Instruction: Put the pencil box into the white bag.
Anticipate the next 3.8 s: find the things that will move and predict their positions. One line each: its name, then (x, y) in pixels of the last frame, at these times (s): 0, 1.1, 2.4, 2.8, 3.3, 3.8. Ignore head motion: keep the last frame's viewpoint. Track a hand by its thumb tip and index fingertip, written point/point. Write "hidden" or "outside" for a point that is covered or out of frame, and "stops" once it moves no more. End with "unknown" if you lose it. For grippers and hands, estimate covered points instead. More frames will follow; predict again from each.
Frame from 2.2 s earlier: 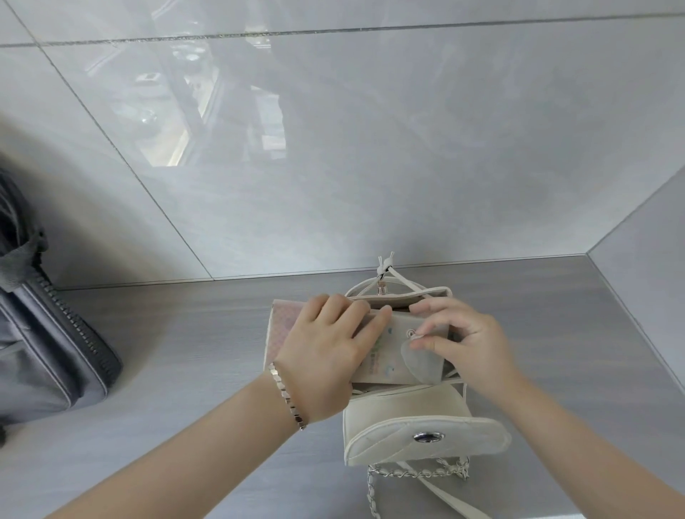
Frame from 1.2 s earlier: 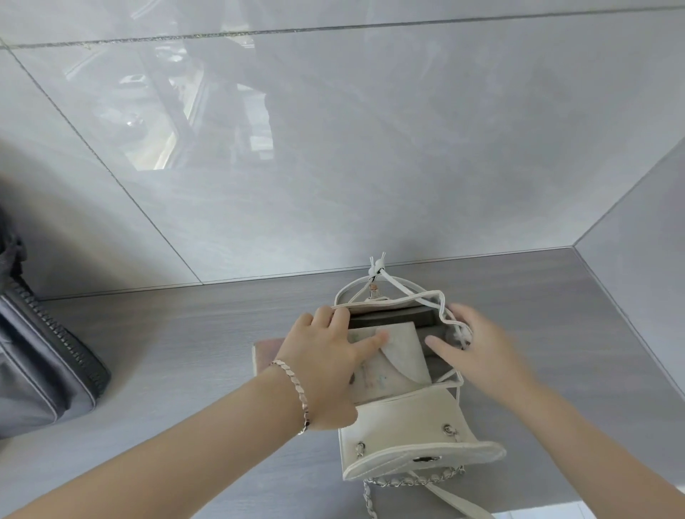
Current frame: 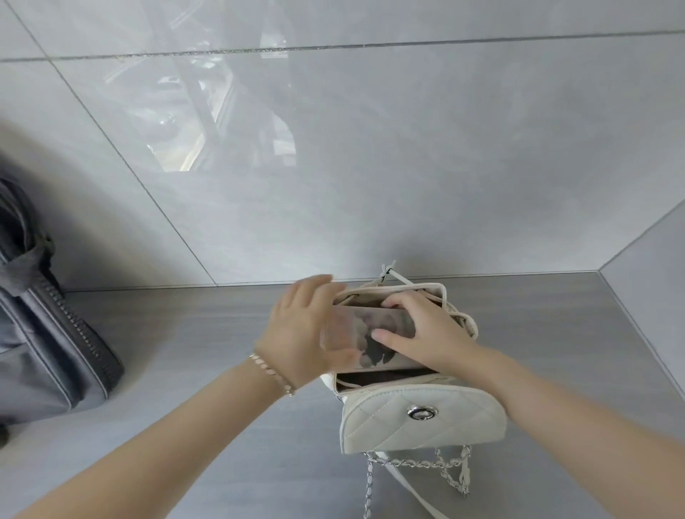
pink and grey cartoon pencil box: (385, 338) (397, 336) (389, 354) (388, 364) (397, 370) (405, 391)
white quilted bag with chain straps: (407, 380) (409, 381) (407, 396) (404, 403) (406, 404) (406, 418)
left hand: (359, 352)/(346, 283) (316, 317)/(339, 313) (324, 331)/(327, 327) (326, 344)/(330, 321) (373, 328)/(364, 323) (369, 361)/(369, 351)
right hand: (371, 332)/(379, 303) (367, 290)/(383, 326) (361, 357)/(364, 312) (354, 386)/(349, 332) (417, 401)/(399, 391) (383, 313)/(399, 341)

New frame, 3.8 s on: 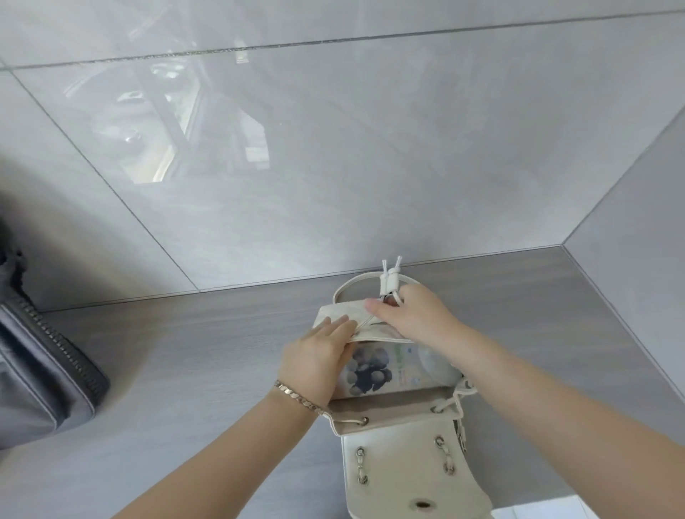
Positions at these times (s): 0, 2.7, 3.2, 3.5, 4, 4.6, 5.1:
white quilted bag with chain straps: (394, 391) (375, 352) (374, 355) (370, 355) (367, 362) (363, 364) (360, 356)
left hand: (355, 342)/(354, 334) (401, 368)/(408, 357) (405, 350)/(380, 348) (437, 367)/(412, 369) (352, 373)/(341, 370) (377, 382)/(374, 361) (377, 365)/(379, 376)

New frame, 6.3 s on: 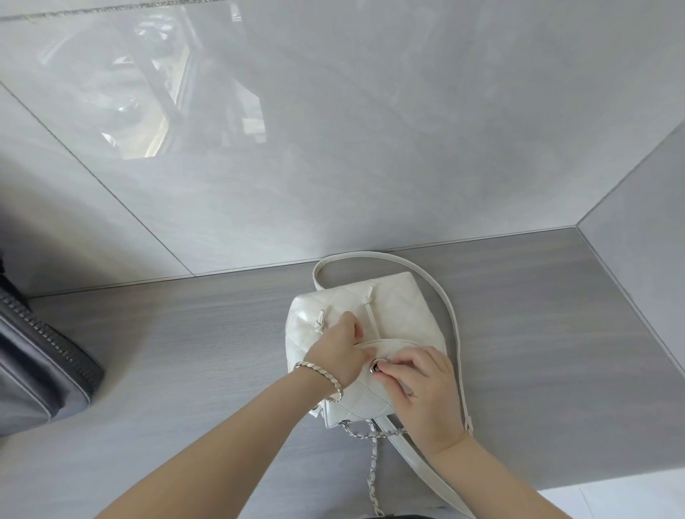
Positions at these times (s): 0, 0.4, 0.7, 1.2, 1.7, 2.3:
white quilted bag with chain straps: (366, 345) (367, 346) (366, 347) (365, 348) (569, 238) (580, 306)
left hand: (372, 344)/(358, 335) (387, 347)/(367, 335) (381, 352)/(360, 317) (354, 364)/(319, 348) (565, 275)/(489, 260) (570, 323)/(505, 311)
right hand: (380, 367)/(380, 364) (376, 364)/(380, 379) (393, 359)/(400, 370) (400, 354)/(423, 324) (682, 191)/(682, 188) (642, 297)/(642, 297)

